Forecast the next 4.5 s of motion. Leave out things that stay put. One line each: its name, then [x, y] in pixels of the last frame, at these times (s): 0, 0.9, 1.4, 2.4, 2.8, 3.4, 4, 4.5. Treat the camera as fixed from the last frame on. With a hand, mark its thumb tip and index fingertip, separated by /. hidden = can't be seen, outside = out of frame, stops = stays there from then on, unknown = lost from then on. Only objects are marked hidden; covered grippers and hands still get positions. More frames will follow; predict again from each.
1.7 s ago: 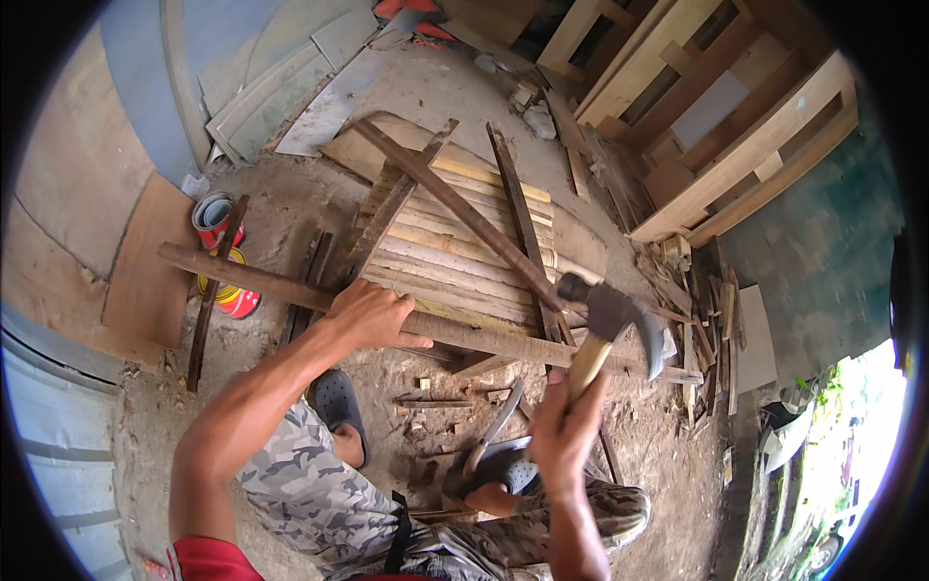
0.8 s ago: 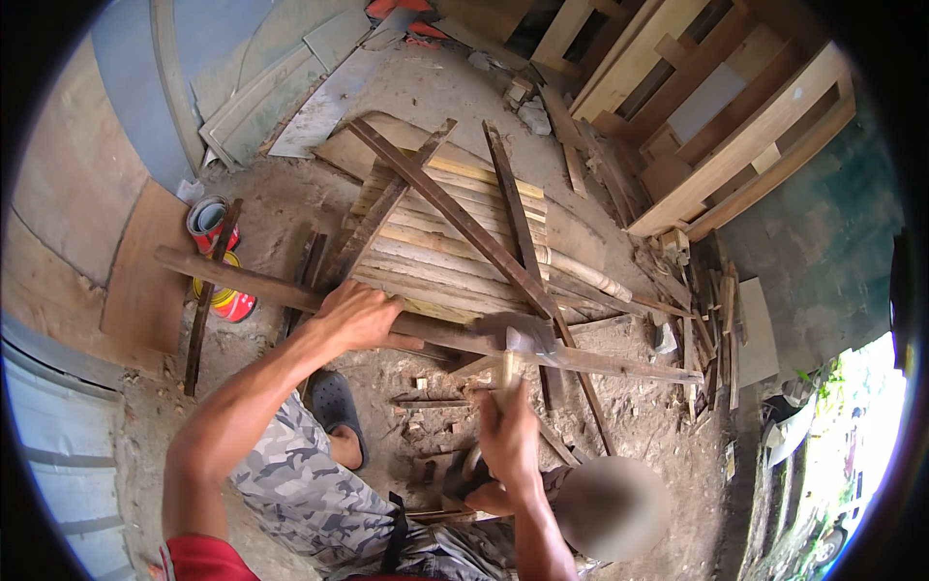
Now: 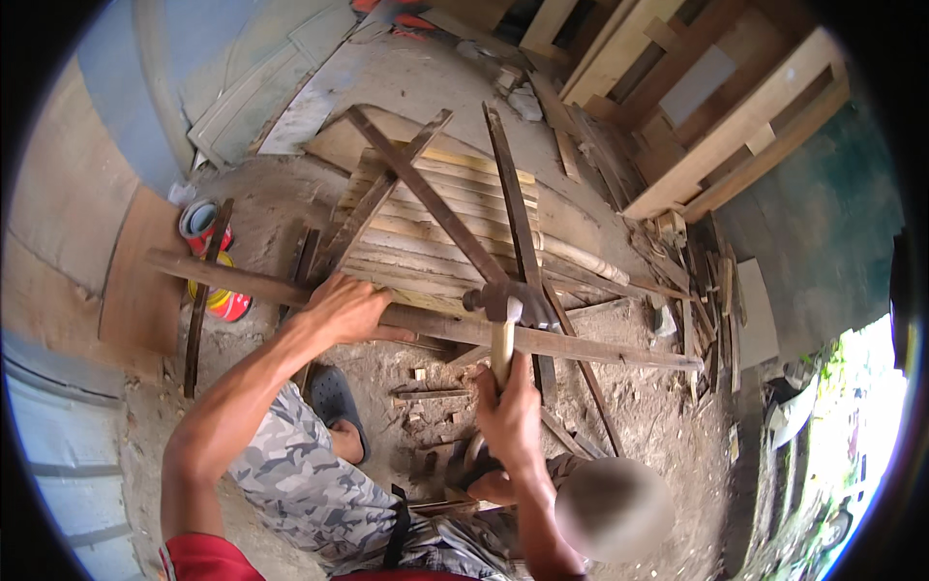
claw hammer with wooden handle: [502, 334] [569, 322] [564, 311] [563, 289] [557, 287] [512, 298] [594, 303] [512, 328]
left hand: [410, 349]/[380, 306] [416, 334]/[371, 304] [419, 332]/[368, 308] [408, 334]/[363, 308] [411, 334]/[365, 306] [413, 333]/[361, 309] [417, 336]/[365, 316] [418, 338]/[365, 318]
right hand: [485, 374]/[501, 369] [539, 361]/[558, 354] [529, 342]/[547, 338] [529, 334]/[544, 334] [520, 337]/[539, 339] [507, 345]/[523, 339] [538, 343]/[553, 341] [497, 369]/[510, 364]

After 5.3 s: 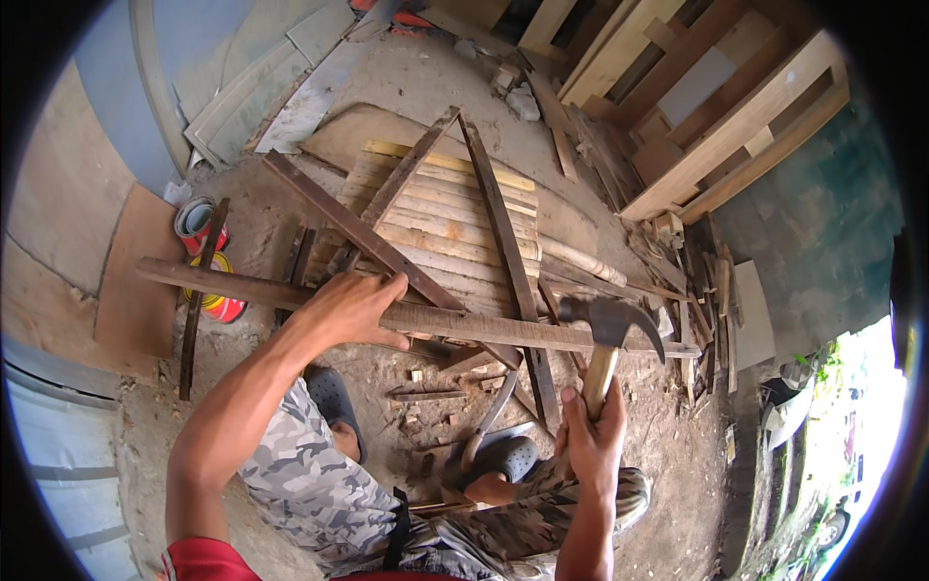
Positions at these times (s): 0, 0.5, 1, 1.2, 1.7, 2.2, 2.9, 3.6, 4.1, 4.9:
claw hammer with wooden handle: [604, 356] [622, 414] [637, 427] [654, 449] [662, 459] [657, 451] [634, 438] [545, 452] [504, 447] [512, 462]
long weathered wooden batten: [425, 321] [444, 298] [486, 355] [479, 416] [468, 454] [414, 419] [411, 407] [423, 409] [437, 403] [425, 414]
left hand: [401, 350]/[391, 291] [408, 303]/[383, 273] [423, 381]/[396, 332] [438, 437]/[404, 402] [430, 475]/[401, 440] [370, 425]/[356, 403] [380, 423]/[370, 404] stops
right hand: [571, 389]/[580, 381] [599, 428]/[602, 423] [610, 432]/[614, 425] [629, 453]/[630, 443] [644, 465]/[641, 453] [637, 454]/[635, 447] [615, 446]/[614, 443] [535, 462]/[534, 472] [495, 465]/[496, 472] [501, 476]/[503, 483]

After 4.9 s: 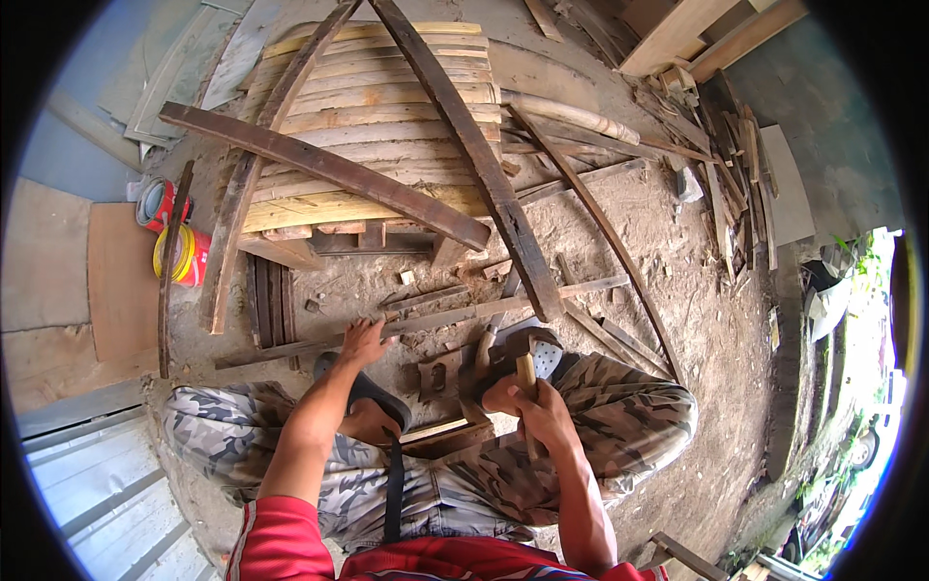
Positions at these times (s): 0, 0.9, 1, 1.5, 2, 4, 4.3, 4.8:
claw hammer with wooden handle: [525, 369] [450, 386] [440, 386] [468, 391] [448, 376] [405, 346] [382, 356] [398, 345]
long weathered wooden batten: [433, 320] [381, 328] [377, 325] [383, 304] stops
short wooden stick: [425, 298] [425, 298] [425, 298] [424, 298] [384, 314] [395, 326] [388, 320] [378, 312]
left hand: [393, 341]/[381, 319] [374, 356]/[374, 325] [376, 353]/[377, 325] [408, 315]/[401, 302] [371, 347]/[363, 346] [423, 370]/[407, 365] [405, 369]/[385, 361] [410, 343]/[400, 335]
right hand: [513, 389]/[518, 397] [443, 410]/[459, 391] [435, 404]/[449, 388] [467, 410]/[480, 402] [442, 393]/[454, 378] [416, 341]/[424, 352] [389, 350]/[406, 354] [407, 301]/[407, 322]

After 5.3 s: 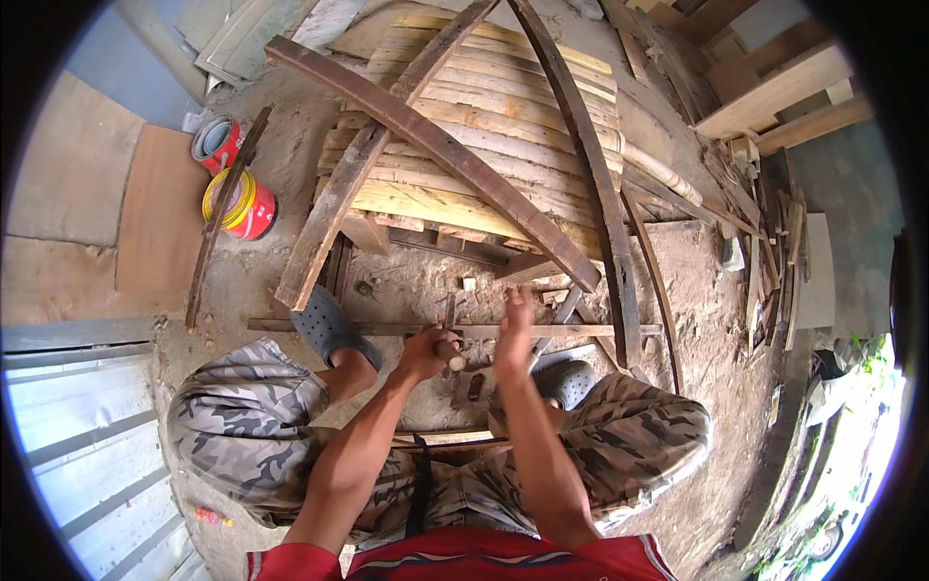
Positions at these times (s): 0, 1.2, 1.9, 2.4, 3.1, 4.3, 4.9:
claw hammer with wooden handle: [447, 353] [430, 345] [434, 344] [424, 343] [423, 338] stops
left hand: [453, 347]/[452, 343] [451, 356]/[451, 350] [446, 351]/[444, 347] [437, 345]/[431, 340] [438, 342]/[434, 331] stops
right hand: [523, 298]/[525, 284] [523, 311]/[511, 313] [478, 310]/[468, 313] [510, 311]/[504, 306] [486, 302]/[479, 300] [518, 289]/[512, 288] [482, 291]/[476, 279]

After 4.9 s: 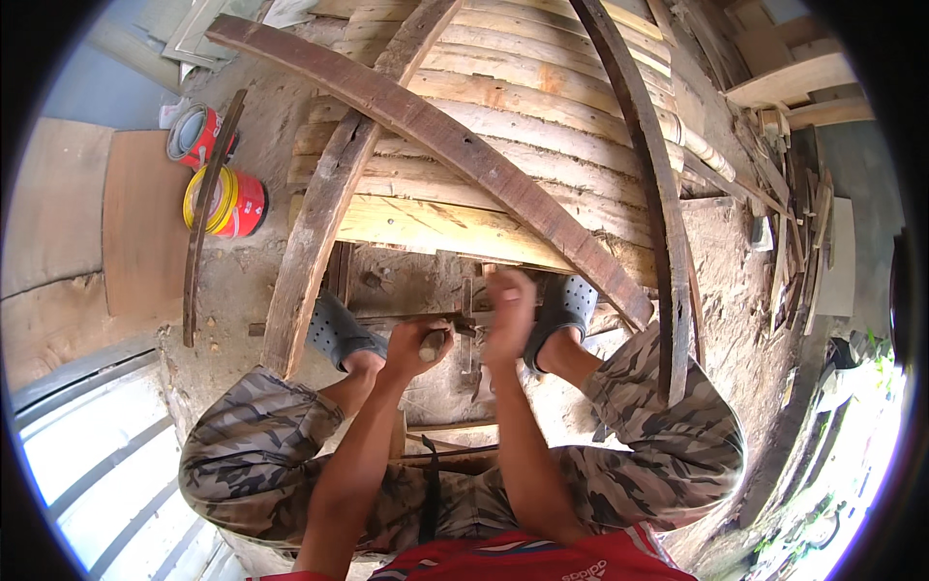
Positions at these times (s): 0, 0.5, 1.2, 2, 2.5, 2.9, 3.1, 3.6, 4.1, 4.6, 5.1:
claw hammer with wooden handle: [440, 336] [433, 336] [468, 332] [466, 336] [479, 344] [483, 343] [481, 344] [473, 346] [469, 348] [462, 348] [459, 349]
left hand: [454, 337]/[451, 329] [445, 337]/[444, 328] [478, 323]/[465, 325] [471, 333]/[469, 327] [480, 343]/[475, 339] [484, 347]/[477, 346] [481, 343]/[476, 340] [478, 349]/[480, 342] [473, 345]/[476, 340] [467, 350]/[471, 341] [462, 351]/[464, 345]
right hand: [508, 292]/[501, 275] [481, 318]/[483, 311] [446, 346]/[451, 339] [454, 343]/[457, 343] [542, 297]/[526, 290] [579, 293]/[564, 284] [568, 290]/[553, 281] [570, 295]/[552, 278] [532, 309]/[512, 298] [577, 304]/[562, 287] [523, 303]/[501, 290]

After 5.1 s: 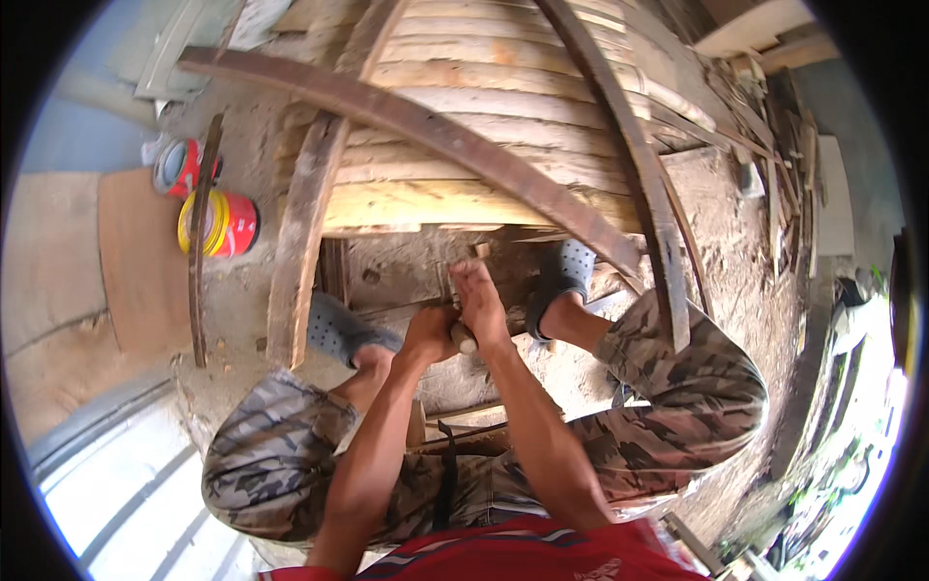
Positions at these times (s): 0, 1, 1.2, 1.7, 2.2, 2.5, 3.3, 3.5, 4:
claw hammer with wooden handle: [459, 331] [383, 328] [352, 312] [389, 333] [422, 344] [441, 352] [451, 319] [499, 321] [514, 336]
left hand: [462, 333]/[463, 327] [420, 321]/[425, 309] [372, 309]/[373, 302] [383, 327]/[377, 323] [416, 334]/[418, 332] [446, 345]/[451, 342] [480, 308]/[480, 306] [516, 315]/[505, 299] [446, 285]/[432, 266]
right hand: [512, 275]/[489, 266] [457, 280]/[438, 265] [412, 308]/[400, 293] [469, 302]/[454, 309] [469, 310]/[460, 310] [492, 306]/[488, 308] [586, 312]/[593, 303] [504, 354]/[512, 306] [506, 336]/[509, 333]

